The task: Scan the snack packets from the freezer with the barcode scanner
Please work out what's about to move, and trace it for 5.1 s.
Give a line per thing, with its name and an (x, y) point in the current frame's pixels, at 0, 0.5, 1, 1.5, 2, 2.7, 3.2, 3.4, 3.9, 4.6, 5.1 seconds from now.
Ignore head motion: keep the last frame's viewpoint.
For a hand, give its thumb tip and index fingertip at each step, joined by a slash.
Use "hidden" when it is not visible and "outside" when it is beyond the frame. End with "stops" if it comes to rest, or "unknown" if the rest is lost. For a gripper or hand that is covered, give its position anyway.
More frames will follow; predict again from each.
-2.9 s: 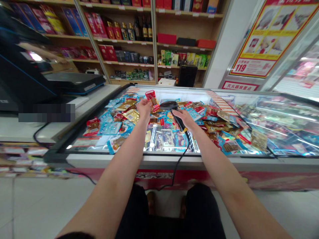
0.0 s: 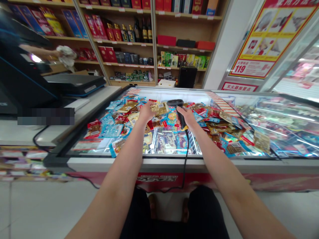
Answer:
black barcode scanner: (179, 112) (180, 112) (180, 112) (179, 112) (179, 112) (179, 112) (203, 108) (213, 107) (213, 107) (180, 110) (180, 110)
gold snack packet: (158, 108) (159, 106) (159, 106) (159, 106) (159, 105) (159, 106) (177, 105) (192, 99) (197, 108) stops
left hand: (156, 114)/(154, 107) (155, 110)/(156, 105) (156, 110)/(156, 105) (155, 109)/(155, 104) (153, 109)/(155, 104) (153, 109)/(154, 104) (174, 109)/(170, 107) (188, 104)/(185, 103) (183, 110)/(182, 108) (165, 113)/(161, 110) (156, 109)/(155, 107)
right hand: (175, 106)/(179, 114) (176, 106)/(179, 115) (176, 107)/(178, 115) (176, 107)/(178, 114) (176, 106)/(178, 114) (176, 107)/(178, 114) (202, 100)/(201, 108) (214, 99)/(210, 107) (213, 101)/(210, 108) (175, 102)/(179, 111) (176, 103)/(178, 112)

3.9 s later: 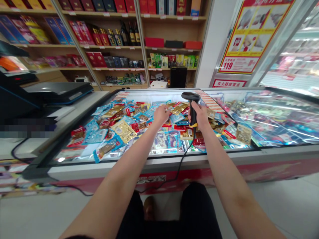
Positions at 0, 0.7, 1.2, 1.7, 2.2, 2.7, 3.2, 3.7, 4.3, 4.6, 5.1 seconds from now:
black barcode scanner: (192, 106) (163, 111) (163, 111) (165, 109) (164, 109) (164, 109) (163, 110) (164, 109) (180, 105) (179, 105) (169, 110)
blue snack packet: hidden (148, 113) (145, 110) (147, 107) (146, 106) (146, 106) (147, 106) (147, 106) (165, 107) (166, 106) hidden
left hand: (169, 111)/(169, 109) (153, 115)/(148, 112) (142, 112)/(142, 110) (147, 110)/(143, 109) (147, 110)/(143, 110) (147, 110)/(143, 110) (148, 110)/(144, 110) (148, 110)/(144, 110) (163, 108)/(162, 110) (156, 114)/(157, 114) (147, 117)/(141, 116)
right hand: (191, 100)/(191, 107) (157, 104)/(162, 112) (159, 105)/(162, 113) (162, 101)/(162, 111) (161, 102)/(162, 113) (161, 101)/(161, 110) (160, 102)/(162, 114) (161, 102)/(162, 112) (178, 98)/(179, 106) (177, 99)/(179, 107) (164, 103)/(168, 111)

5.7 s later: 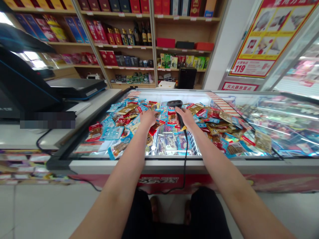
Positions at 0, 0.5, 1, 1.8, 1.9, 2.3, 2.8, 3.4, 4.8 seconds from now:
black barcode scanner: (178, 112) (178, 112) (178, 112) (175, 116) (174, 116) (175, 116) (175, 116) (176, 115) (196, 111)
blue snack packet with clear window: (158, 115) (158, 114) (158, 108) (156, 107) (156, 107) (156, 106) (156, 106) (156, 106) hidden
left hand: (156, 116)/(156, 113) (159, 117)/(152, 113) (158, 115)/(156, 111) (154, 108)/(152, 109) (154, 108)/(152, 109) (153, 107)/(151, 109) (153, 107)/(150, 109) (153, 108)/(151, 109) (160, 127)/(155, 122)
right hand: (174, 106)/(178, 113) (173, 108)/(177, 115) (173, 109)/(177, 115) (170, 113)/(174, 118) (170, 113)/(174, 119) (170, 113)/(174, 119) (170, 114)/(174, 119) (173, 112)/(175, 118) (194, 108)/(195, 114)

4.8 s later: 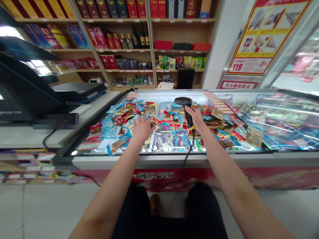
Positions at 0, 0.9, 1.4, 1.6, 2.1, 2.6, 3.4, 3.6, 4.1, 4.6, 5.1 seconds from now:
black barcode scanner: (187, 109) (173, 110) (173, 110) (173, 109) (171, 110) (171, 110) (171, 110) (172, 110) (172, 110) (172, 111) (176, 109)
red snack packet: (154, 123) (155, 111) (154, 105) (152, 105) (154, 107) stops
left hand: (155, 126)/(151, 121) (156, 118)/(152, 111) (156, 111)/(153, 107) (154, 107)/(152, 105) (154, 110)/(155, 106) (155, 110)/(155, 106) (154, 110)/(155, 107) (154, 110)/(154, 107) (153, 110)/(153, 107) (152, 111)/(153, 107) (156, 110)/(155, 108)
right hand: (184, 106)/(187, 112) (169, 105)/(172, 111) (170, 104)/(171, 112) (171, 103)/(172, 111) (169, 104)/(170, 112) (169, 104)/(170, 112) (169, 104)/(170, 113) (169, 103)/(170, 113) (169, 103)/(170, 113) (169, 104)/(170, 115) (174, 102)/(174, 110)

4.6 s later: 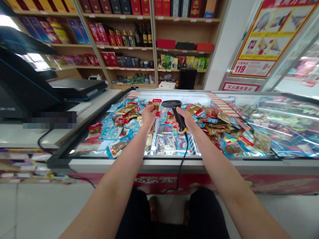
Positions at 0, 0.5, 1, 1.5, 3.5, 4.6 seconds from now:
black barcode scanner: (177, 112) (182, 111) (199, 106) (193, 109) (176, 113) (176, 113)
red snack packet: (157, 107) (158, 108) (178, 104) (179, 111) hidden hidden
gold snack packet: hidden hidden (145, 124) (145, 124) (155, 109) (155, 108)
left hand: (155, 111)/(156, 107) (159, 111)/(158, 108) (177, 108)/(173, 102) (172, 116)/(173, 114) (152, 110)/(152, 107) (151, 109)/(150, 108)
right hand: (175, 105)/(175, 117) (180, 103)/(179, 112) (198, 100)/(197, 108) (192, 104)/(193, 111) (173, 107)/(175, 116) (173, 108)/(174, 116)

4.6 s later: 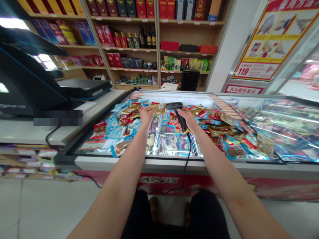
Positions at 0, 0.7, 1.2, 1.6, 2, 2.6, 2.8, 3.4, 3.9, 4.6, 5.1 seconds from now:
black barcode scanner: (179, 114) (180, 114) (192, 110) (207, 106) (208, 106) (185, 108) (173, 111) (174, 112) (173, 113) stops
gold snack packet: (158, 109) (157, 109) (164, 108) (186, 106) (190, 112) stops
blue snack packet: hidden hidden hidden hidden hidden hidden (149, 112) (153, 108) (156, 109) stops
left hand: (154, 109)/(153, 108) (153, 109)/(152, 107) (159, 109)/(156, 106) (182, 107)/(177, 105) (182, 114)/(183, 113) (153, 113)/(149, 110) (153, 113)/(144, 110) (152, 113)/(150, 103) (155, 112)/(153, 110) stops
right hand: (177, 109)/(177, 116) (177, 108)/(177, 116) (191, 103)/(190, 110) (207, 102)/(205, 109) (207, 102)/(205, 109) (182, 103)/(184, 111) (169, 107)/(173, 114) (170, 109)/(174, 115) (171, 109)/(173, 116) stops

